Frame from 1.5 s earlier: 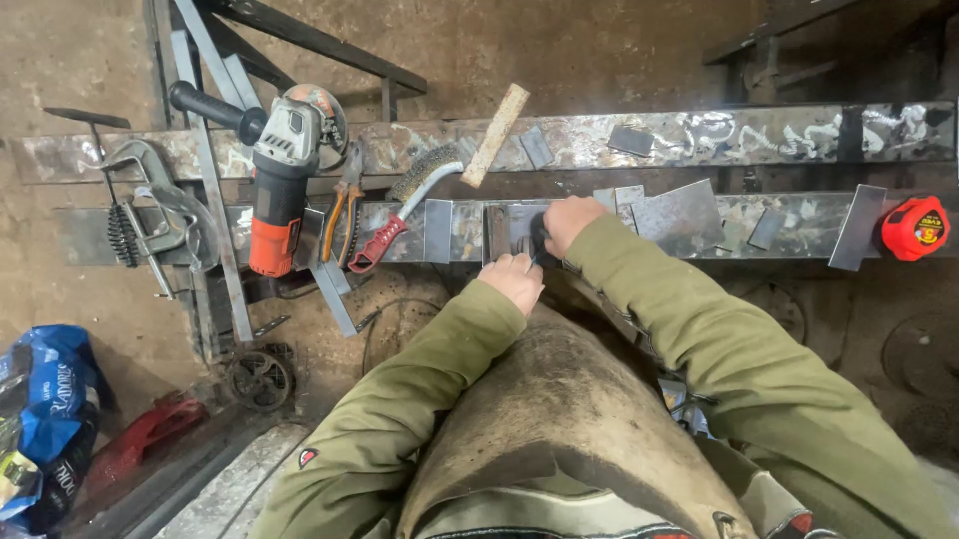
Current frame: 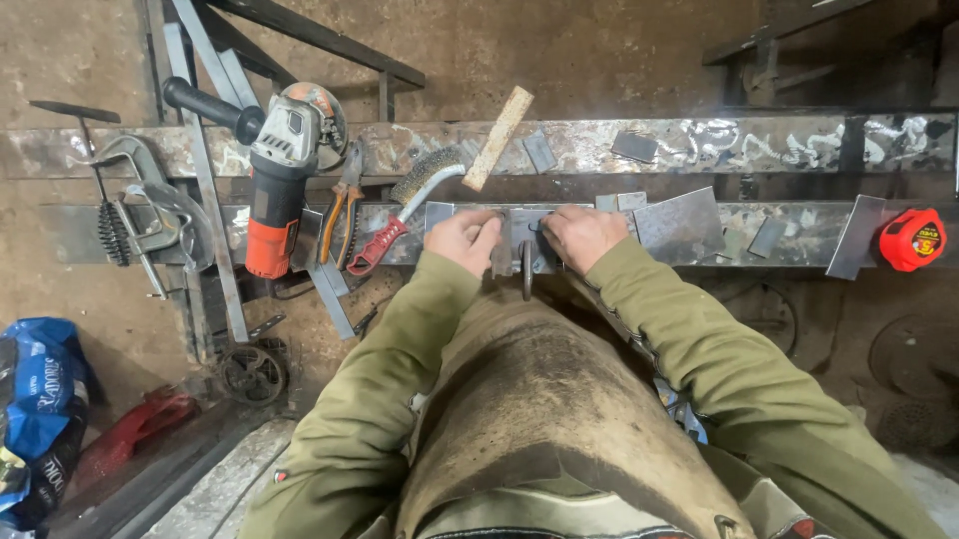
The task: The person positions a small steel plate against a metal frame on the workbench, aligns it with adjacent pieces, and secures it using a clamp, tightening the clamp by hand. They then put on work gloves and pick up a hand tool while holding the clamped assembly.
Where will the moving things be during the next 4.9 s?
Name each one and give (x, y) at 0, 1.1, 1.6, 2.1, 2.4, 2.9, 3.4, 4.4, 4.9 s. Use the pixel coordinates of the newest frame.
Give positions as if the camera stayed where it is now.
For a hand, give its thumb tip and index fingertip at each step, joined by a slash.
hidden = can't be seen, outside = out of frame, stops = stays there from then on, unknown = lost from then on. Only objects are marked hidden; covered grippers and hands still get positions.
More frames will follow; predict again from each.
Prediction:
flat steel strip: (542, 240) (540, 248) (579, 227) (590, 223) (590, 244) stops
thick grey steel bar: (605, 204) (605, 204) (605, 204) (605, 204) (605, 204) (605, 204) (627, 227) (576, 241) (574, 241)
left hand: (497, 224)/(497, 220) (489, 275)/(484, 271) (518, 290)/(508, 277) (522, 292)/(511, 282) (522, 294)/(511, 282) (523, 296)/(513, 281) (529, 300)/(518, 285) stops
right hand: (547, 233)/(549, 225) (546, 235)/(547, 226) (566, 249)/(561, 238) (561, 253)/(558, 244) (581, 268)/(584, 205) (613, 276)/(649, 181) (614, 269)/(615, 184) (565, 283)/(570, 207) (568, 283)/(569, 207)

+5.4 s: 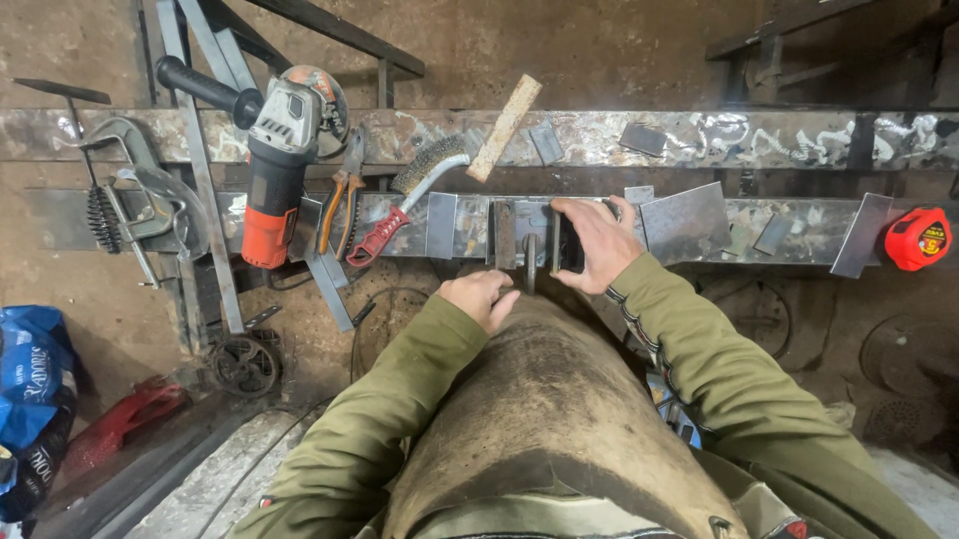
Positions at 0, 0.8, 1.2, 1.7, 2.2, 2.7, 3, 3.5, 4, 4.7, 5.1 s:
thick grey steel bar: (556, 240) (554, 240) (554, 239) (554, 239) (555, 240) (554, 240) (550, 241) (528, 233) stops
left hand: (516, 296)/(508, 284) (517, 296)/(509, 285) (517, 297)/(508, 286) (517, 297)/(509, 286) (517, 298)/(509, 285) (516, 298)/(508, 287) (513, 301)/(504, 286) (478, 287)/(465, 191) (476, 276)/(474, 194) (467, 281)/(458, 182) (452, 290)/(437, 200)
right hand: (557, 279)/(558, 205) (552, 279)/(556, 202) (551, 283)/(557, 202) (551, 285)/(556, 201) (552, 284)/(557, 201) (553, 284)/(557, 202) (551, 288)/(555, 202) (562, 293)/(583, 207) (561, 297)/(585, 216) (568, 292)/(600, 218) (653, 282)/(658, 187)

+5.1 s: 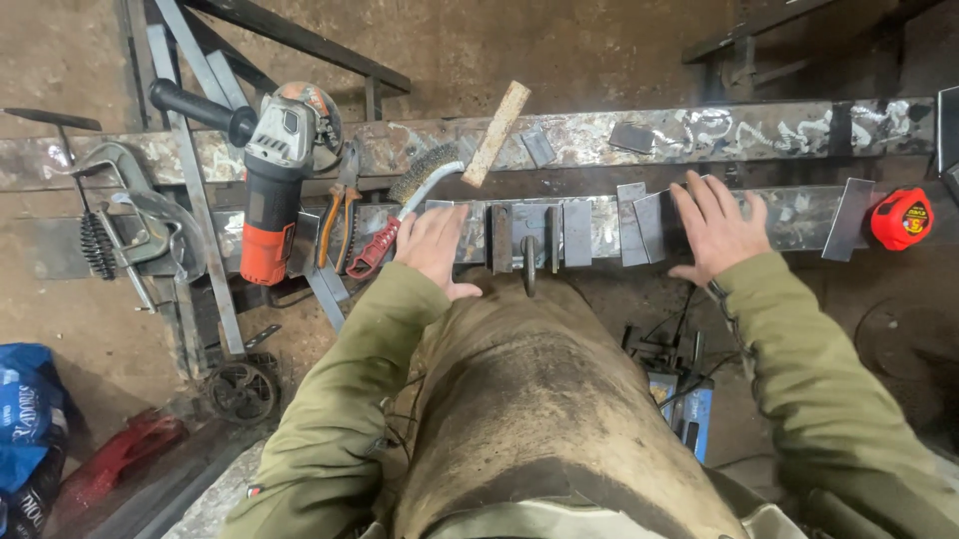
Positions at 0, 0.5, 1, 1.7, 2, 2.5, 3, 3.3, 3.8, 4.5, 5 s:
large square steel plate: (668, 223) (670, 224) (675, 226) (535, 289) (537, 282) (534, 254) (532, 252) (531, 251) (531, 244) (577, 274) (577, 278)
left hand: (479, 296)/(462, 206) (475, 299)/(459, 217) (478, 296)/(456, 217) (501, 302)/(507, 293) (505, 295)/(509, 277) (491, 260)/(489, 239) (490, 254)/(489, 235) (490, 250)/(488, 236) (473, 230)/(477, 212) (504, 235)/(482, 244) (498, 232)/(482, 242)
right hand: (675, 278)/(678, 185) (692, 264)/(679, 181) (692, 263)/(688, 186) (570, 310)/(588, 254) (581, 292)/(576, 284) (578, 260)/(576, 250) (577, 255)/(578, 244) (574, 252)/(577, 245) (532, 285)/(543, 196) (575, 308)/(604, 228) (575, 314)/(603, 230)

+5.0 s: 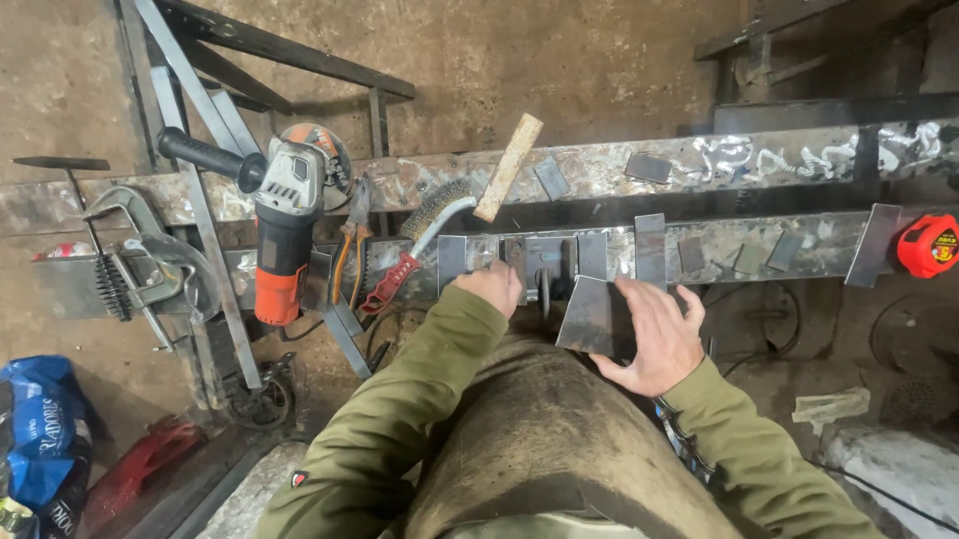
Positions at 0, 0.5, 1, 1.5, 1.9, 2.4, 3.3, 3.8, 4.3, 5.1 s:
large square steel plate: (596, 317) (598, 317) (572, 300) (540, 287) (541, 287) (541, 288) (551, 281) (555, 280) stops
rusty thick steel bar: (514, 265) (513, 263) (513, 272) (493, 280) (494, 282) (495, 282) hidden hidden hidden hidden
left hand: (514, 270)/(498, 280) (511, 271)/(496, 281) (497, 268)/(486, 272) (483, 274)/(474, 277) (482, 276)/(473, 278) (484, 276)/(477, 279) (512, 278)/(505, 269) (516, 273)/(510, 263) stops
right hand: (597, 360)/(622, 280) (597, 359)/(623, 281) (577, 340)/(587, 261) (547, 327)/(543, 249) (547, 327)/(543, 251) (547, 329)/(543, 253) (603, 276)/(605, 273) (609, 276)/(606, 272) stops

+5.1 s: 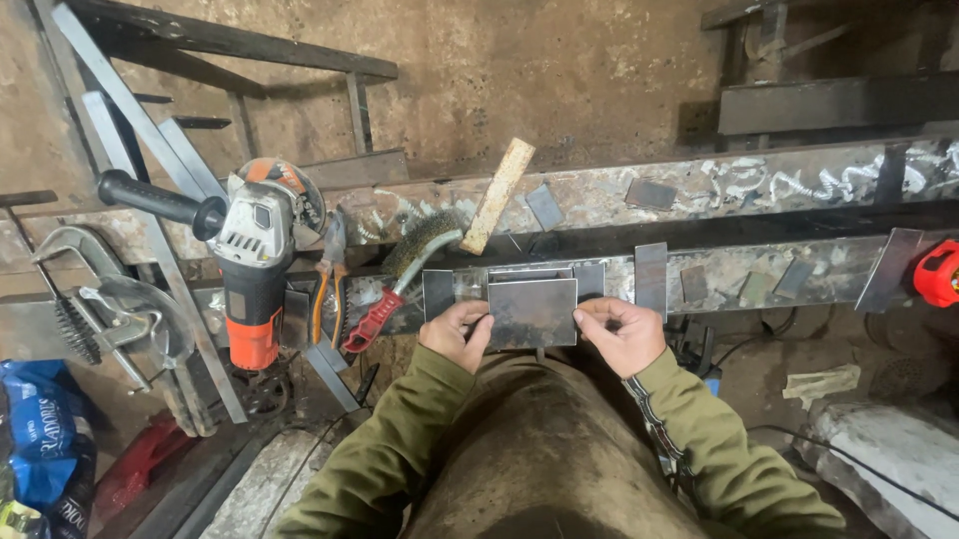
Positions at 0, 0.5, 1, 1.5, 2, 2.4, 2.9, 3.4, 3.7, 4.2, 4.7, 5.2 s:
large square steel plate: (532, 313) (534, 314) (535, 314) (534, 313) (536, 308) (536, 308) (517, 313) (517, 313) (517, 313) (517, 313) (498, 308) (499, 310)
flat steel strip: (437, 293) (437, 293) (437, 293) (437, 293) (437, 293) (437, 293) (439, 295) (452, 308) (472, 315) (470, 307) (470, 295) (469, 303)
left hand: (489, 320)/(484, 307) (491, 320)/(486, 306) (492, 321)/(487, 308) (490, 321)/(486, 307) (490, 319)/(487, 304) (487, 318)/(486, 303) (456, 321)/(413, 290) (444, 321)/(438, 316) (457, 325)/(460, 312) (467, 348)/(457, 289) (472, 329)/(463, 270) (465, 341)/(456, 278)
right hand: (581, 317)/(579, 311) (582, 319)/(582, 312) (582, 318)/(580, 312) (582, 318)/(581, 311) (584, 314)/(582, 307) (582, 314)/(582, 306) (583, 328)/(583, 320) (555, 351)/(560, 341) (542, 362)/(546, 352) (513, 375)/(515, 331) (509, 368)/(482, 301) (506, 366)/(485, 299)

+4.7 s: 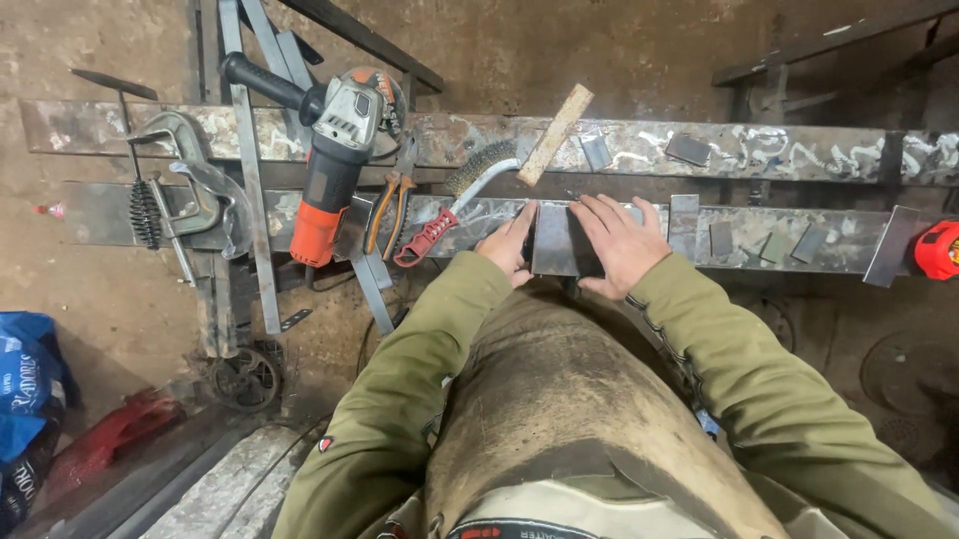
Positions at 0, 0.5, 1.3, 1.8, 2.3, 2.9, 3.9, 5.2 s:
large square steel plate: (569, 241) (570, 243) (570, 239) (578, 239) (582, 248) (580, 263) (581, 263) (575, 252)
flat steel strip: (532, 238) (534, 240) (533, 237) (538, 237) (549, 232) (552, 228) (555, 229) (535, 235)
left hand: (537, 264)/(535, 205) (530, 273)/(535, 202) (534, 272)/(535, 202) (530, 275)/(535, 209) (546, 241)/(539, 228) (550, 247)/(541, 234) (554, 246)/(543, 235) (532, 248)/(523, 241)
right hand: (586, 288)/(576, 204) (583, 284)/(579, 203) (583, 281)/(578, 201) (582, 275)/(597, 196) (594, 261)/(610, 207) (586, 280)/(589, 207) (588, 273)/(586, 205) (664, 249)/(673, 249)

